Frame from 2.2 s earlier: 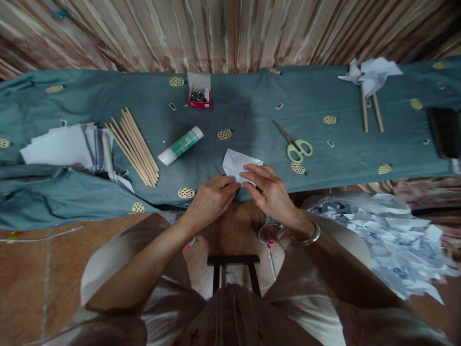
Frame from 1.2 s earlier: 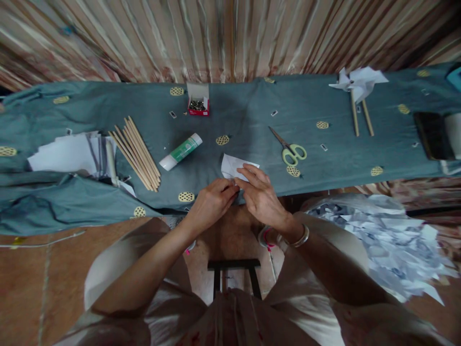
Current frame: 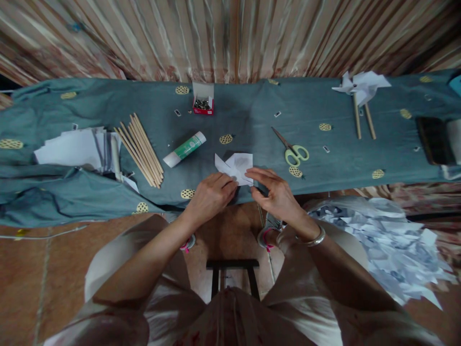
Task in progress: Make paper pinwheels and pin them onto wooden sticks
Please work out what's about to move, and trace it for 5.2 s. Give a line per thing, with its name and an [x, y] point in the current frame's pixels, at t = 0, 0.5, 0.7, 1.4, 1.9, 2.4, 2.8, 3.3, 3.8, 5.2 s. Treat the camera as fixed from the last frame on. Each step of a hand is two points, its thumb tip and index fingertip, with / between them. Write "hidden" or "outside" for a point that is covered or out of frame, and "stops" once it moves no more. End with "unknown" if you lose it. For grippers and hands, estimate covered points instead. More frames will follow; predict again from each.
left hand: [236, 189]/[236, 187] [237, 192]/[239, 187] [237, 194]/[238, 191] [238, 192]/[240, 189] [237, 192]/[241, 188] [237, 192]/[241, 189] [237, 192]/[240, 189] [225, 177]/[231, 176] [238, 189]/[237, 186] [235, 194]/[237, 190]
right hand: [253, 187]/[242, 177] [245, 182]/[240, 185] [243, 181]/[240, 184] [244, 182]/[240, 180] [244, 182]/[235, 178] [246, 185]/[232, 179] [248, 187]/[232, 180] [261, 179]/[247, 167] [258, 183]/[243, 175] [241, 183]/[239, 180]

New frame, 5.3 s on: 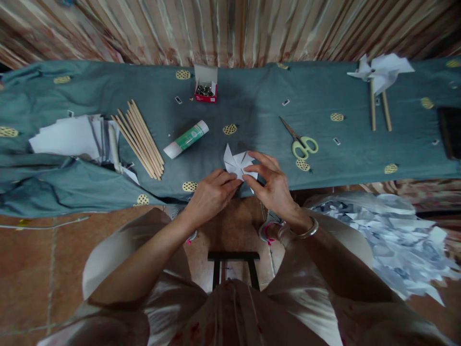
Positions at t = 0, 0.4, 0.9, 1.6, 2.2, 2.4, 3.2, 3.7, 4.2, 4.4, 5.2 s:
white paper pinwheel: [239, 167] [239, 167] [239, 168] [238, 167] [237, 165] [237, 165] [242, 166] [239, 161] [227, 159] [225, 159] [221, 155]
left hand: [238, 187]/[241, 183] [237, 187]/[243, 183] [238, 186]/[243, 184] [237, 186]/[242, 183] [237, 186]/[242, 183] [236, 187]/[242, 184] [237, 187]/[243, 181] [234, 172]/[206, 132] [232, 163]/[221, 146] [229, 163]/[219, 145] [223, 160]/[215, 144]
right hand: [246, 175]/[243, 174] [247, 177]/[241, 177] [247, 176]/[241, 178] [246, 179]/[232, 175] [252, 177]/[236, 171] [245, 178]/[232, 172] [251, 171]/[251, 149] [250, 162]/[254, 144] [241, 160]/[244, 138] [235, 162]/[239, 138] [229, 156]/[234, 139]

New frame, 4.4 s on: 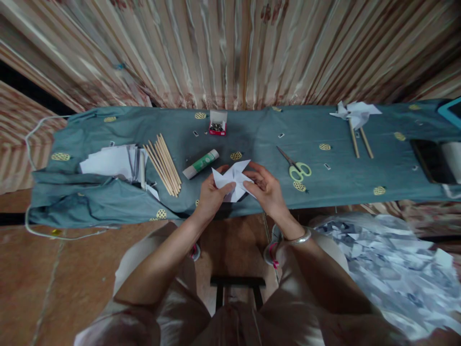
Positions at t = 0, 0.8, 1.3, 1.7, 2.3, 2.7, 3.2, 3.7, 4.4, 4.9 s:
white paper pinwheel: [234, 180] [231, 177] [225, 176] [219, 174] [214, 171] [214, 170] [213, 169] [212, 167] [223, 158] [233, 163]
small metal thumbtack: hidden hidden hidden hidden hidden hidden hidden [241, 155] [251, 166] [247, 168]
left hand: [238, 183]/[229, 168] [233, 181]/[226, 168] [225, 178]/[218, 166] [219, 177]/[214, 165] [214, 174]/[210, 162] [214, 174]/[208, 161] [213, 173]/[208, 159] [212, 170]/[207, 158] [225, 161]/[219, 151] [233, 167]/[227, 156]
right hand: [243, 183]/[245, 164] [238, 178]/[241, 164] [242, 169]/[241, 165] [232, 159]/[228, 158] [217, 125]/[216, 127] [215, 125]/[212, 124] [216, 126]/[212, 124] [244, 154]/[242, 158] [256, 169]/[249, 169] [255, 175]/[251, 177]

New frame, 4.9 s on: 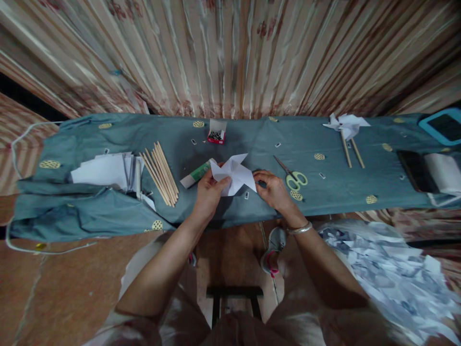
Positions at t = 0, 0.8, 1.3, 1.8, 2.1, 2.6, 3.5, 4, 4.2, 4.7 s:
small metal thumbtack: [246, 178] [239, 182] [237, 183] [238, 183] [238, 183] [239, 182] [239, 182] hidden hidden hidden
left hand: [232, 178]/[227, 166] [240, 184]/[234, 165] [239, 185]/[232, 167] [239, 185]/[234, 167] [240, 185]/[235, 166] [242, 184]/[235, 167] [242, 185]/[237, 172] [240, 184]/[238, 180] stops
right hand: [253, 184]/[249, 186] [242, 185]/[241, 185] [241, 185]/[239, 185] [241, 185]/[239, 185] [241, 185]/[240, 185] [241, 184]/[241, 185] [240, 183]/[252, 161] stops

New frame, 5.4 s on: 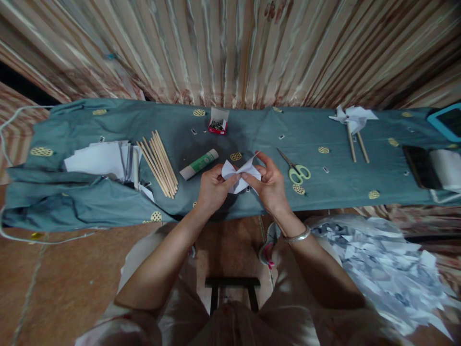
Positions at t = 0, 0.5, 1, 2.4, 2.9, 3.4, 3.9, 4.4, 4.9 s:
white paper pinwheel: [241, 173] [237, 173] [237, 172] [253, 170] [274, 174] [278, 202] [249, 217] [244, 212] [239, 206]
small metal thumbtack: hidden [237, 175] [236, 173] [254, 170] [274, 174] [278, 203] hidden hidden hidden
wooden stick: hidden hidden hidden [156, 160] [174, 148] [239, 221] [236, 220] stops
left hand: [242, 175]/[238, 175] [242, 176]/[237, 175] [232, 173]/[229, 168] [167, 160]/[157, 152] [182, 159]/[179, 157] [246, 229]/[241, 221] [239, 225]/[239, 226] [238, 224]/[236, 225] [236, 223]/[236, 225]
right hand: [241, 173]/[253, 153] [238, 174]/[248, 156] [239, 172]/[246, 158] [257, 172]/[262, 157] [277, 176]/[279, 163] [281, 206]/[282, 198] [259, 217]/[255, 217] [255, 212]/[250, 211] [245, 205]/[243, 203]

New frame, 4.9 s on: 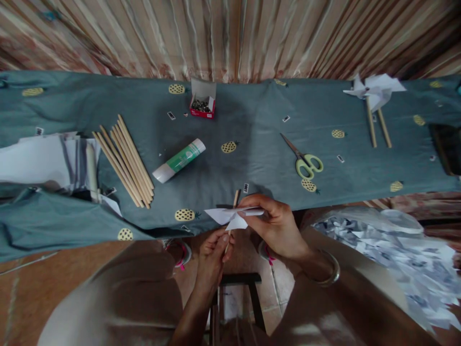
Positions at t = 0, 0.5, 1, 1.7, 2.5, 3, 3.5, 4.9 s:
white paper pinwheel: [234, 215] [233, 216] [232, 213] [231, 207] [231, 207] [233, 196] [228, 197] [231, 199]
wooden stick: [230, 229] [227, 228] [228, 229] [228, 227] [228, 228] [229, 231] [230, 253] [236, 256]
left hand: [231, 235]/[231, 234] [229, 233]/[231, 235] [228, 231]/[231, 244] [226, 231]/[232, 237] [226, 230]/[232, 238] [227, 232]/[234, 236] [233, 249]/[237, 243] [239, 253]/[241, 244]
right hand: [242, 214]/[240, 212] [247, 211]/[237, 213] [245, 212]/[237, 210] [245, 206]/[237, 203] [246, 206]/[237, 202] [236, 198]/[237, 193] [232, 195]/[231, 189] [230, 195]/[238, 192]

